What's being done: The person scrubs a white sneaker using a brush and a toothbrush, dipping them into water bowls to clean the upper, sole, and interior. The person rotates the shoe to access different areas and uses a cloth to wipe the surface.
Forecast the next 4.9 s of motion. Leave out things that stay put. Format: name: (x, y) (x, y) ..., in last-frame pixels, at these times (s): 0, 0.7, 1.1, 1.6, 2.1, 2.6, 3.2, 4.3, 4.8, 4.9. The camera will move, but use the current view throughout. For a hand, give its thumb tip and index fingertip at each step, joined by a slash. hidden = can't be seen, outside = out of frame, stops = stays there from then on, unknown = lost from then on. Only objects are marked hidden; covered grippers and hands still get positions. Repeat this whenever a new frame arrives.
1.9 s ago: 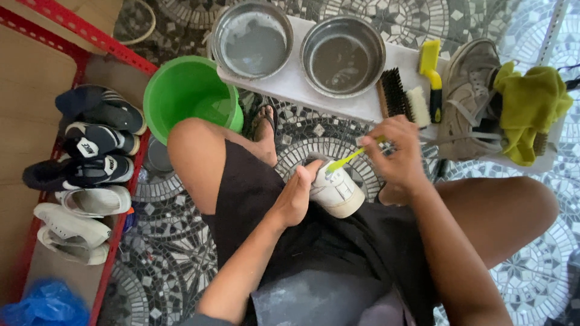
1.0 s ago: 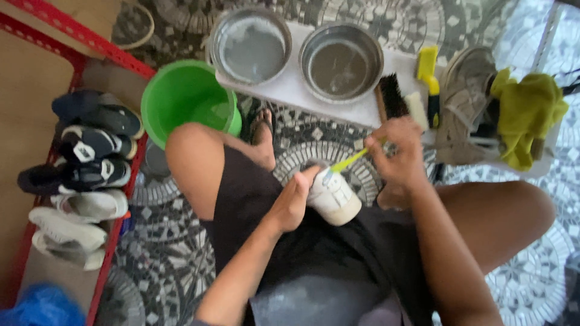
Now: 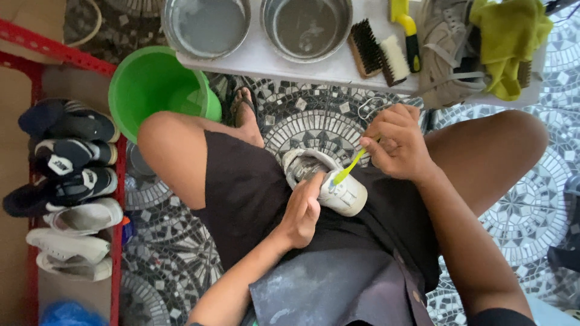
yellow toothbrush: (353, 163) (347, 181) (353, 174) (353, 175) (355, 182) (359, 180) (358, 180) (357, 171) (362, 170) (356, 175)
right hand: (359, 140)/(365, 143) (348, 163)/(354, 165) (357, 154)/(363, 158) (359, 156)/(363, 160) (364, 164)/(372, 169) (369, 158)/(372, 167) (362, 159)/(364, 166) (368, 149)/(369, 160) (370, 148)/(374, 158) (364, 154)/(368, 163)

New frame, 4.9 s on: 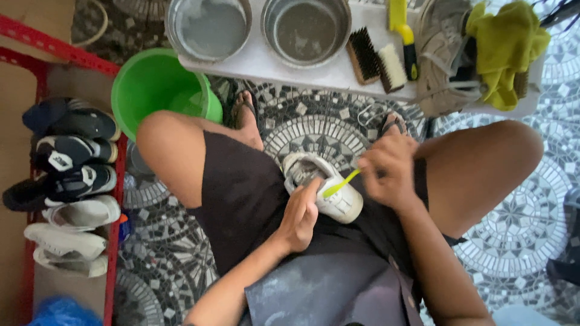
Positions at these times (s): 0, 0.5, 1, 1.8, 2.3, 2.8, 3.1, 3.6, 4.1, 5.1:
white sneaker: (326, 188) (325, 187) (325, 188) (311, 186) (302, 184) (302, 184) (303, 184) (304, 185) (302, 185) (328, 195)
yellow toothbrush: (349, 179) (355, 173) (356, 169) (302, 3) (243, 14) (315, 31) (318, 16) (306, 43) (233, 24) (347, 181)
left hand: (311, 202)/(323, 175) (310, 201)/(321, 175) (302, 203)/(327, 180) (295, 200)/(312, 204) (291, 198)/(306, 202) (293, 198)/(306, 203) (295, 197)/(307, 202) (298, 196)/(307, 203) (298, 195)/(304, 203) (306, 184)/(328, 198)
right hand: (356, 158)/(361, 168) (369, 151)/(371, 157) (369, 148)/(371, 158) (329, 22)/(324, 15) (264, 21)/(256, 16) (333, 37)/(328, 25) (343, 32)/(333, 19) (327, 58)/(323, 46) (257, 27)/(244, 19) (349, 169)/(359, 170)

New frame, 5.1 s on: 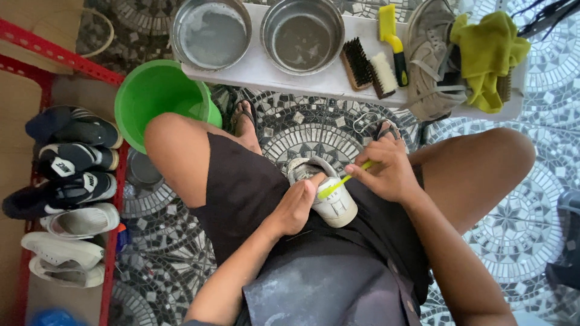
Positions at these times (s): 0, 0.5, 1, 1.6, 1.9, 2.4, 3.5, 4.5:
yellow toothbrush: (344, 180) (346, 183) (348, 181) (342, 192) (344, 198) (351, 201) (342, 217) (353, 204)
left hand: (305, 182)/(327, 198) (307, 186)/(330, 201) (308, 192)/(330, 196) (311, 191)/(334, 191) (310, 189)/(335, 185) (309, 192)/(328, 200) (332, 199)/(318, 211) (333, 201)/(317, 209)
right hand: (346, 169)/(356, 169) (348, 167)/(359, 169) (350, 166)/(362, 168) (341, 180)/(353, 179) (344, 181)/(354, 184) (351, 187)/(362, 188) (342, 197)/(356, 200) (357, 187)/(365, 190)

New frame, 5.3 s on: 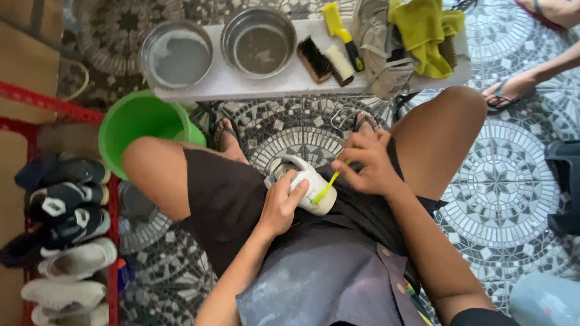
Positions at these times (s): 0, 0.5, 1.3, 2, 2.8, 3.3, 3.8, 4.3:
white sneaker: (306, 185) (306, 185) (304, 185) (300, 184) (212, 153) (252, 145) (270, 124) (251, 118)
yellow toothbrush: (332, 180) (324, 186) (294, 176) (319, 147) (260, 41) (254, 31) stops
yellow-green cloth: (425, 32) (425, 32) (425, 32) (425, 32) (425, 32) (425, 32) (460, 1) (349, 95)
left hand: (306, 177)/(299, 194) (307, 179)/(301, 193) (282, 176)/(305, 193) (271, 170)/(303, 180) (137, 216)/(196, 135) (177, 181)/(235, 119) (195, 153)/(256, 102) (239, 175)/(275, 114)
right hand: (329, 164)/(342, 166) (322, 167)/(334, 171) (322, 155)/(333, 158) (344, 135)/(349, 144) (297, 73)/(297, 66) (333, 53)/(339, 43) outside (268, 164)/(297, 124)

